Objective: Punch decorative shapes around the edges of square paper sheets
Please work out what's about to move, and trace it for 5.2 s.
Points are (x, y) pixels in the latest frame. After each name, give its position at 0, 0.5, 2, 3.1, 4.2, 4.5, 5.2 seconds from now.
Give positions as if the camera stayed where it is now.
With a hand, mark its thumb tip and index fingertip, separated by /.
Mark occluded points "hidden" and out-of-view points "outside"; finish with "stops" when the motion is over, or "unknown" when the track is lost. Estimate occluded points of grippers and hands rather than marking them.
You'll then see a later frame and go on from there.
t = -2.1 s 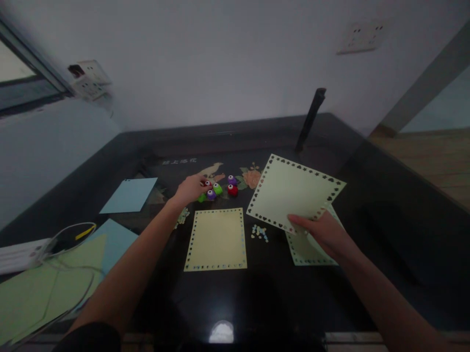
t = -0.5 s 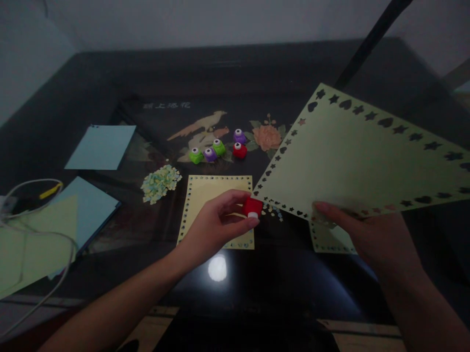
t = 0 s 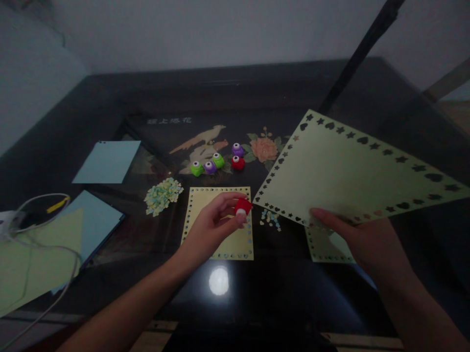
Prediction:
green paper sheet with punched border: (334, 171) (339, 170) (337, 170) (333, 174) (329, 182) (324, 187) (317, 189)
red craft punch: (243, 207) (225, 185) (231, 171) stops
green craft punch: (197, 168) (197, 168) (249, 206) (255, 216) stops
left hand: (247, 213)/(246, 198) (231, 188)/(232, 178) (256, 215)/(256, 196) (260, 226)/(258, 212) (265, 230)/(254, 212) (263, 229)/(256, 214) (264, 227)/(258, 216)
right hand: (314, 208)/(324, 186) (321, 201)/(320, 184) (318, 202)/(318, 186) (313, 209)/(312, 200) (309, 211)/(306, 200) (307, 215)/(305, 205) (306, 216)/(304, 200)

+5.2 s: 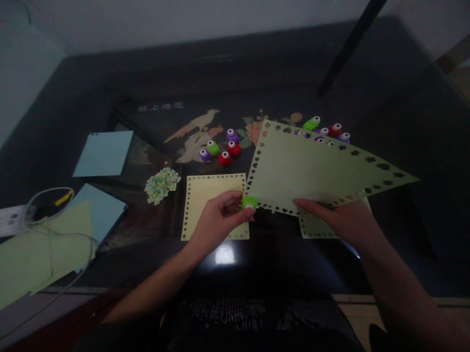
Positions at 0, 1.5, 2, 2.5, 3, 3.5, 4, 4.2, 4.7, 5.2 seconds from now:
green paper sheet with punched border: (308, 173) (307, 171) (306, 171) (306, 171) (306, 172) (306, 172) (308, 170) (308, 170) (312, 166) (314, 164)

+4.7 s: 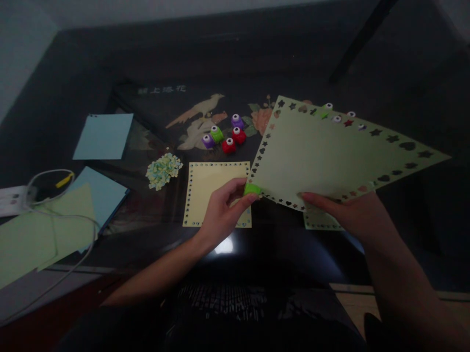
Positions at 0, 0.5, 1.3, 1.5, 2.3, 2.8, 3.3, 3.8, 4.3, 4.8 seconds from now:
green paper sheet with punched border: (323, 154) (327, 152) (342, 144) (346, 143) (361, 140) (365, 139) outside (458, 150) (459, 151) outside
green craft punch: (253, 190) (259, 191) (265, 200) (267, 202) (270, 201) (268, 197) (284, 150) (305, 137) stops
left hand: (260, 195)/(258, 186) (265, 199)/(260, 188) (270, 210)/(265, 190) (270, 212)/(269, 189) (264, 209)/(274, 187) (267, 208)/(273, 189) (291, 157)/(294, 139) (303, 143)/(307, 139) (344, 128)/(337, 139) (347, 155)/(341, 158)
right hand: (302, 193)/(302, 178) (305, 189)/(309, 172) (314, 183)/(319, 166) (315, 182)/(321, 164) (320, 182)/(329, 160) (333, 174)/(334, 155) (437, 170)/(444, 155) (427, 174)/(421, 162) (425, 175)/(418, 164) (422, 178)/(426, 165)

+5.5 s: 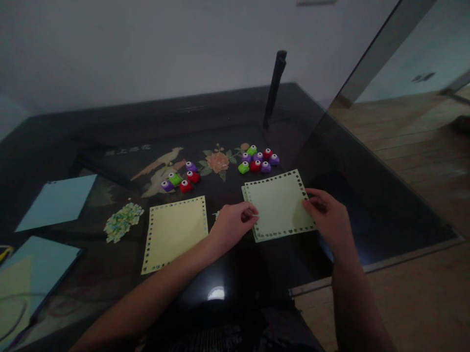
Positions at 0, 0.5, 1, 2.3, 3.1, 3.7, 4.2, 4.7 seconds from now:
green paper sheet with punched border: (279, 204) (276, 207) (274, 207) (267, 209) stops
yellow paper sheet with punched border: (176, 232) (176, 232) (176, 232) (176, 232) (176, 232) (178, 231) (168, 219) (173, 210)
left hand: (255, 219)/(257, 218) (255, 222)/(258, 217) (254, 221)/(258, 217) (153, 210)/(161, 205) (172, 226)/(165, 205) (158, 215)/(160, 207) (142, 208)/(142, 204) (169, 238)/(172, 244)
right hand: (303, 201)/(302, 193) (298, 204)/(297, 196) (297, 204)/(296, 195) (264, 205)/(263, 203) (200, 213)/(201, 196) (200, 211)/(198, 204) (192, 222)/(193, 215) (200, 207)/(201, 205)

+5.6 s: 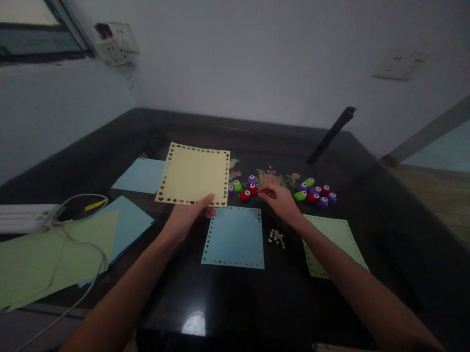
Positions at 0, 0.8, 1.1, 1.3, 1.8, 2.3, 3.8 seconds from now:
yellow paper sheet with punched border: (195, 176) (204, 179) (220, 189) (238, 196) (248, 202) (249, 200) (255, 200)
purple craft punch: (252, 181) (253, 178) (266, 187) (293, 217) (293, 232) (292, 234) (285, 241)
left hand: (215, 195)/(211, 203) (223, 203)/(221, 215) (235, 214)/(232, 233) (250, 225)/(244, 246) (267, 229)/(256, 251) (267, 233)/(256, 253) (271, 238)/(259, 254)
right hand: (260, 194)/(258, 194) (247, 178)/(253, 180) (263, 182)/(267, 185) (285, 216)/(283, 210) (294, 234)/(286, 227) (292, 235)/(286, 231) (284, 244)/(282, 241)

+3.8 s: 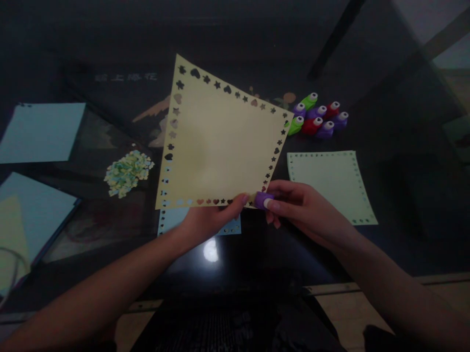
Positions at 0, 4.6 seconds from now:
yellow paper sheet with punched border: (218, 145) (208, 145)
right hand: (262, 205)/(261, 198) (264, 206)/(259, 186)

